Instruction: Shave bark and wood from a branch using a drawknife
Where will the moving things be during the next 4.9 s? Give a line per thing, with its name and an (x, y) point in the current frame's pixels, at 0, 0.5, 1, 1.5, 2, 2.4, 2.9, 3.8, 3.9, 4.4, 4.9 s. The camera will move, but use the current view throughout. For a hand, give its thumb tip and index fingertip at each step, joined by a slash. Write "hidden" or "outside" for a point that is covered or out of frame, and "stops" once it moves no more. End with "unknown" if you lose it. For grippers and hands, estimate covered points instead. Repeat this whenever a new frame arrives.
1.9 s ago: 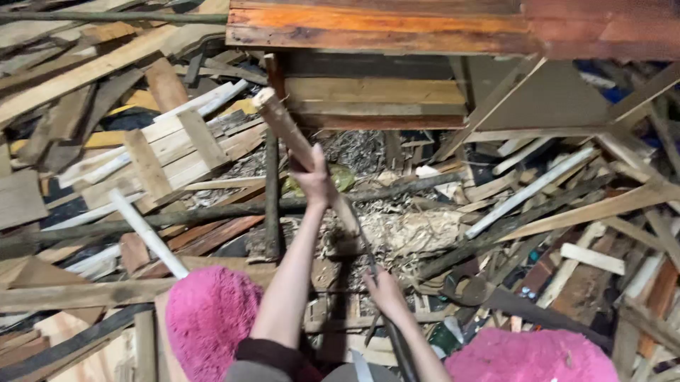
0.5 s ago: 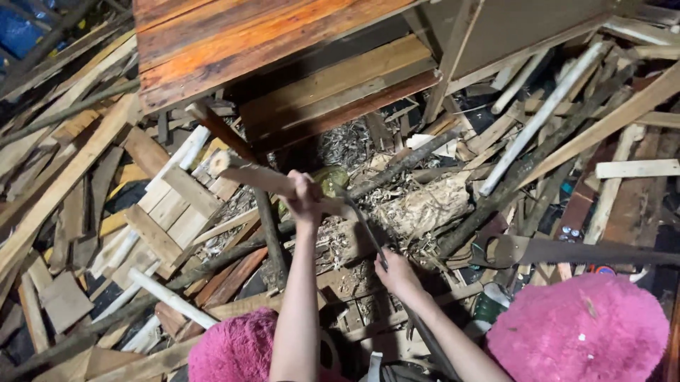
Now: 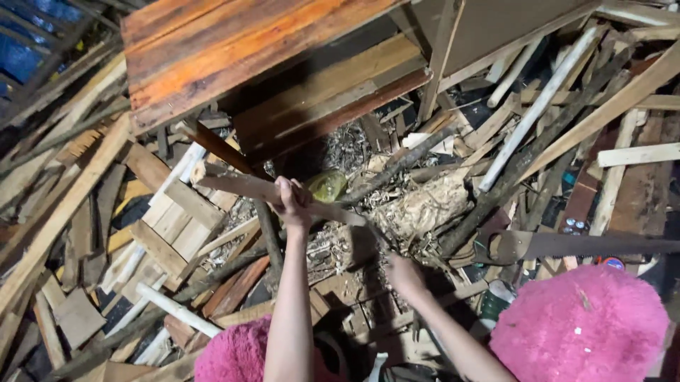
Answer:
pale peeled wooden branch: (285, 195) (281, 201) (272, 211) (273, 213) (273, 208) (274, 208) (275, 204) (279, 211) (278, 210) (284, 198) (290, 199)
long-handled curved knife: (402, 281) (403, 281) (392, 281) (380, 279) (390, 274) (383, 278) (390, 275) (397, 278) (400, 279) (403, 274) (391, 276)
left hand: (281, 179)/(295, 196) (278, 187)/(290, 201) (265, 195)/(285, 212) (264, 195)/(282, 210) (269, 191)/(288, 208) (268, 187)/(288, 206) (282, 186)/(296, 202) (281, 192)/(288, 205) (281, 192)/(290, 203) (292, 188)/(291, 194) (281, 189)/(305, 194)
right hand: (384, 273)/(386, 270) (386, 271)/(388, 269) (380, 268)/(381, 269) (361, 271)/(361, 269) (376, 264)/(377, 268) (368, 271)/(367, 272) (374, 271)/(373, 272) (381, 269)/(383, 270) (386, 274)/(388, 274) (388, 264)/(393, 264) (378, 269)/(376, 274)

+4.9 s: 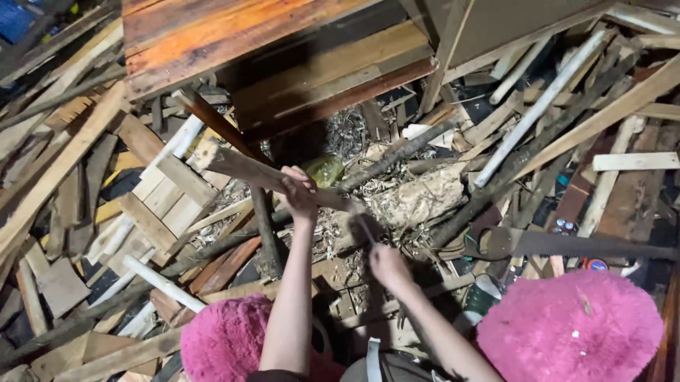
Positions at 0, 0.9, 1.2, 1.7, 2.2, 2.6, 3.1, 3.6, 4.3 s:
pale peeled wooden branch: (289, 184) (284, 186) (283, 182) (285, 190) (279, 185) (278, 192) (274, 193) (282, 194) (287, 192)
left hand: (280, 173)/(304, 179) (286, 169)/(305, 188) (293, 163)/(309, 185) (294, 183)/(310, 195) (286, 164)/(289, 175) (282, 178)/(295, 187) (273, 180)/(291, 186) (286, 179)/(302, 189) (289, 177)/(298, 188)
right hand: (373, 259)/(371, 264) (373, 256)/(373, 260) (374, 251)/(373, 254) (366, 256)/(364, 261) (378, 263)/(383, 259) (383, 257)/(380, 261) (370, 245)/(370, 254) (386, 255)/(384, 263) (380, 261)/(385, 256)

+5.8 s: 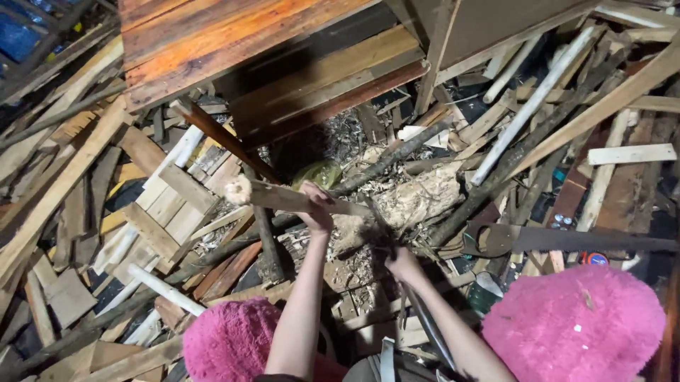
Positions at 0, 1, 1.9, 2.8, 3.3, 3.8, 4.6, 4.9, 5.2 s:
pale peeled wooden branch: (303, 202) (304, 190) (286, 209) (298, 198) (290, 199) (282, 198) (291, 198) (293, 194) (299, 190)
long-handled curved knife: (399, 268) (387, 272) (386, 276) (398, 272) (392, 269) (396, 262) (397, 267) (399, 266) (389, 266)
left hand: (314, 185)/(324, 201) (327, 177)/(331, 190) (309, 190)/(316, 206) (313, 177)/(324, 193) (307, 181)/(315, 191) (293, 176)/(304, 189) (323, 189)/(314, 197) (320, 177)/(315, 191) (339, 181)/(324, 192)
right hand: (387, 261)/(389, 265) (373, 253)/(373, 263) (373, 262)/(370, 264) (385, 262)/(386, 268) (383, 260)/(384, 263) (385, 256)/(388, 257) (388, 249)/(388, 259) (387, 256)/(390, 257) (378, 256)/(376, 261)

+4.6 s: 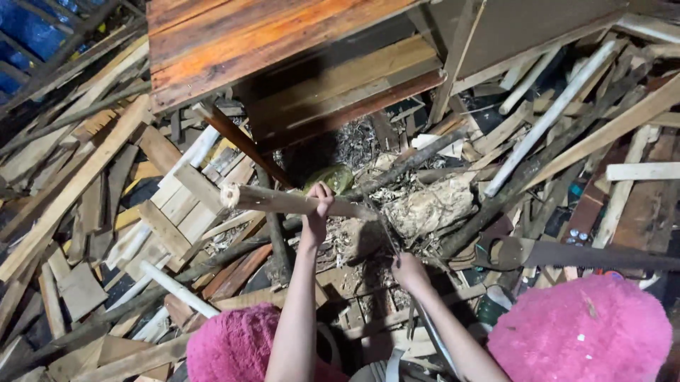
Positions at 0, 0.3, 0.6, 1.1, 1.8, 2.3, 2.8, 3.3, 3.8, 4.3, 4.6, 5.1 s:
pale peeled wooden branch: (302, 205) (304, 200) (311, 197) (306, 206) (302, 205) (304, 202) (311, 216) (309, 215) (300, 206) (307, 205) (309, 215) (303, 215)
left hand: (334, 197)/(325, 204) (332, 184)/(326, 198) (351, 189)/(335, 200) (346, 197)/(332, 205) (339, 196)/(326, 204) (338, 195)/(322, 183) (357, 217)/(342, 202) (351, 211)/(336, 201) (339, 196)/(323, 189) (340, 194)/(330, 199) (350, 199)/(343, 211) (348, 202)/(342, 210)
right hand: (396, 257)/(396, 268) (395, 265)/(398, 265) (386, 265)/(384, 269) (384, 267)/(382, 268) (391, 259)/(389, 265) (396, 268)/(396, 269) (389, 267)/(387, 268) (380, 255)/(380, 256) (381, 263)/(379, 266) (395, 262)/(397, 262) (382, 265)/(379, 267) (387, 267)/(383, 271)

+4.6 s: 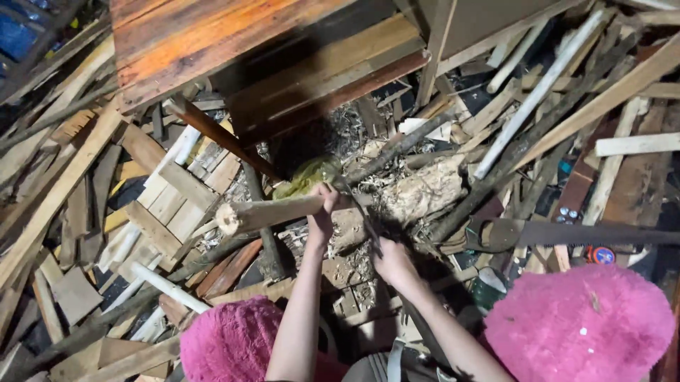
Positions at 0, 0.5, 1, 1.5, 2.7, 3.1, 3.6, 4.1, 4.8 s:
pale peeled wooden branch: (296, 208) (291, 209) (312, 217) (301, 211) (359, 229) (371, 244) (376, 224) (371, 218) (372, 245)
long-handled curved knife: (387, 263) (392, 263) (393, 264) (399, 262) (326, 354) stops
left hand: (338, 190)/(332, 202) (336, 192)/(331, 201) (362, 212)/(346, 216) (353, 207)/(340, 211) (337, 195)/(339, 193) (374, 207)/(378, 206) (351, 205)/(361, 203) (346, 205)/(357, 201) (359, 210)/(369, 207)
right hand: (375, 254)/(373, 256) (380, 256)/(377, 261) (379, 261)/(377, 254) (389, 248)/(388, 253) (355, 334)/(347, 294) (365, 316)/(365, 294) (437, 277)/(432, 268) (451, 274)/(418, 279) (396, 327)/(388, 276)

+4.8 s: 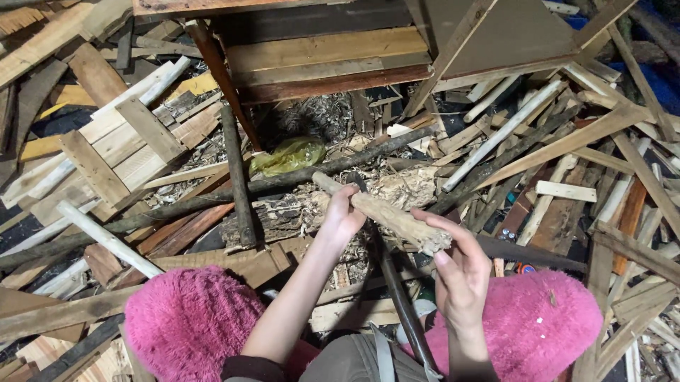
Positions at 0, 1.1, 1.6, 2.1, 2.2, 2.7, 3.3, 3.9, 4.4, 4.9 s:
pale peeled wooden branch: (380, 211) (385, 187) (349, 163) (350, 145) (351, 163) (331, 205) (333, 176) (355, 173) (354, 173) (359, 176)
long-handled curved knife: (389, 271) (389, 271) (389, 271) (389, 276) (389, 271) (387, 268) (397, 237) (381, 244) (375, 234) (373, 245)
left hand: (354, 188)/(360, 188) (329, 155)/(363, 133) (333, 149)/(357, 127) (358, 162)/(358, 138) (366, 165)/(361, 149) (344, 129)/(334, 119) (320, 133)/(318, 143) (332, 172)/(317, 140) (310, 173)/(294, 137) (318, 164)/(291, 141)
right hand: (432, 260)/(429, 219) (508, 242)/(512, 225) (453, 237)/(452, 231) (381, 264)/(386, 244) (380, 262)/(387, 240) (371, 239)/(376, 237) (369, 225)/(365, 223) (353, 257)/(345, 250) (354, 246)/(336, 234) (350, 262)/(342, 255)

